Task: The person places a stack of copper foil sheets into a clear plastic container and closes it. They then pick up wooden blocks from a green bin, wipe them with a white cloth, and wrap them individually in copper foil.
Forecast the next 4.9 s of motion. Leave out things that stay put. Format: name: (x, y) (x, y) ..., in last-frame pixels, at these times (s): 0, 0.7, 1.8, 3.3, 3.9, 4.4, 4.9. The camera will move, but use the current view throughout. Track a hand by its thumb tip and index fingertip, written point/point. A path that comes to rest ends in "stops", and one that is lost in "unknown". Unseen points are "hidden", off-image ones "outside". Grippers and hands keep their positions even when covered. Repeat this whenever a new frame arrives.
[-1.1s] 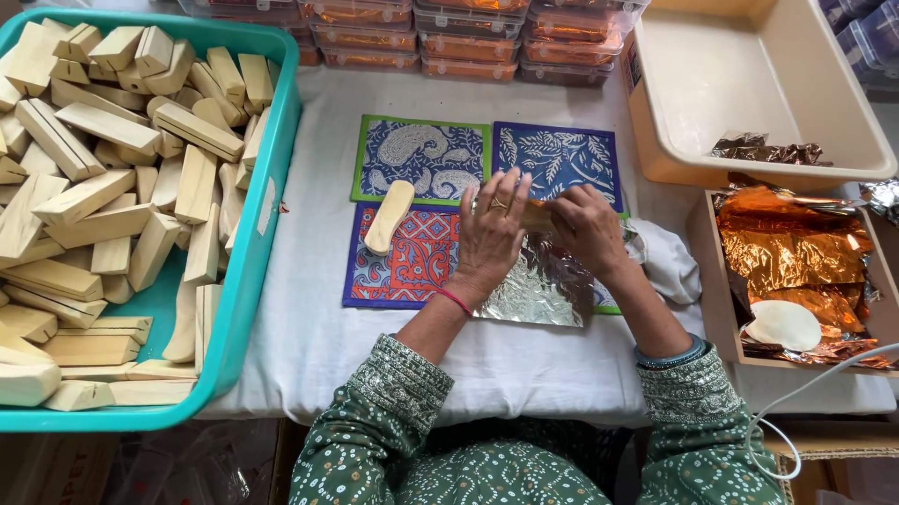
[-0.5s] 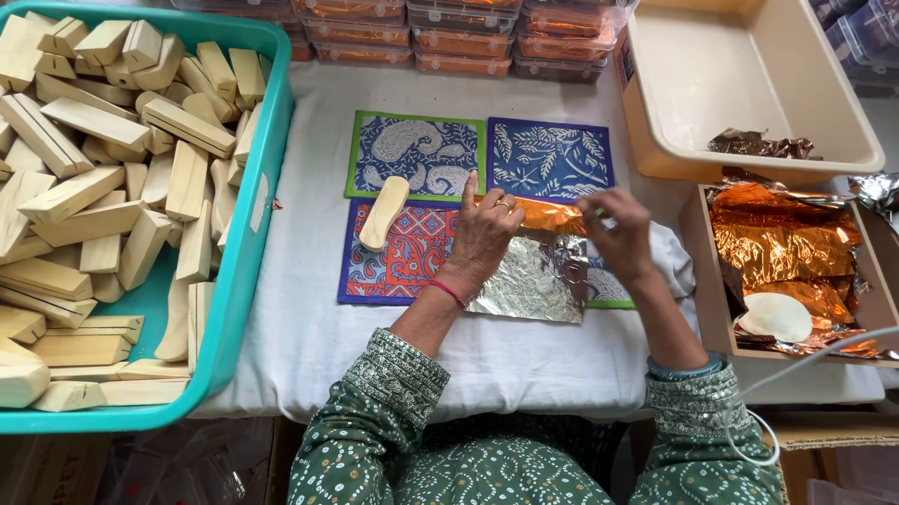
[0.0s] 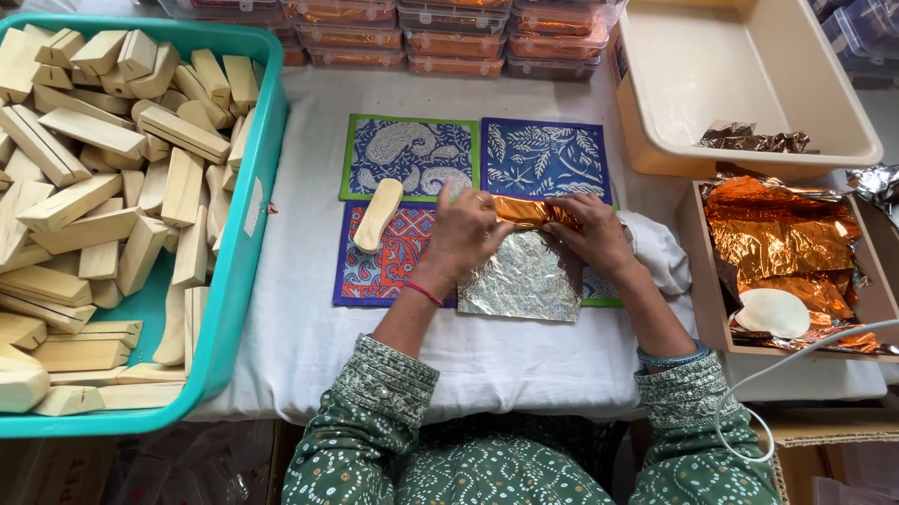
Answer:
left hand: (506, 225)/(493, 228) (459, 204)/(470, 188) (502, 223)/(509, 192) (516, 253)/(515, 229) (515, 248)/(511, 221) (511, 246)/(500, 225) (508, 246)/(498, 229)

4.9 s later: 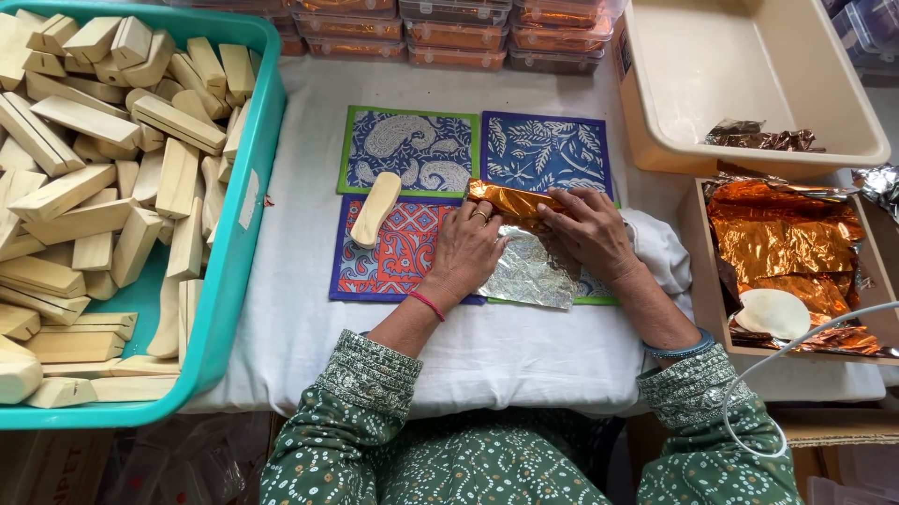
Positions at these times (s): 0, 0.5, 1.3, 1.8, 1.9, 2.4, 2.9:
left hand: (506, 241)/(496, 224) (500, 213)/(515, 181) (503, 236)/(511, 213) (528, 278)/(521, 245) (534, 289)/(530, 257) (536, 299)/(532, 267) (538, 311)/(536, 270)
right hand: (545, 232)/(541, 207) (548, 223)/(550, 196) (553, 228)/(554, 209) (548, 229)/(547, 209) (547, 230)/(546, 212) (540, 243)/(539, 233) (536, 236)/(537, 213)

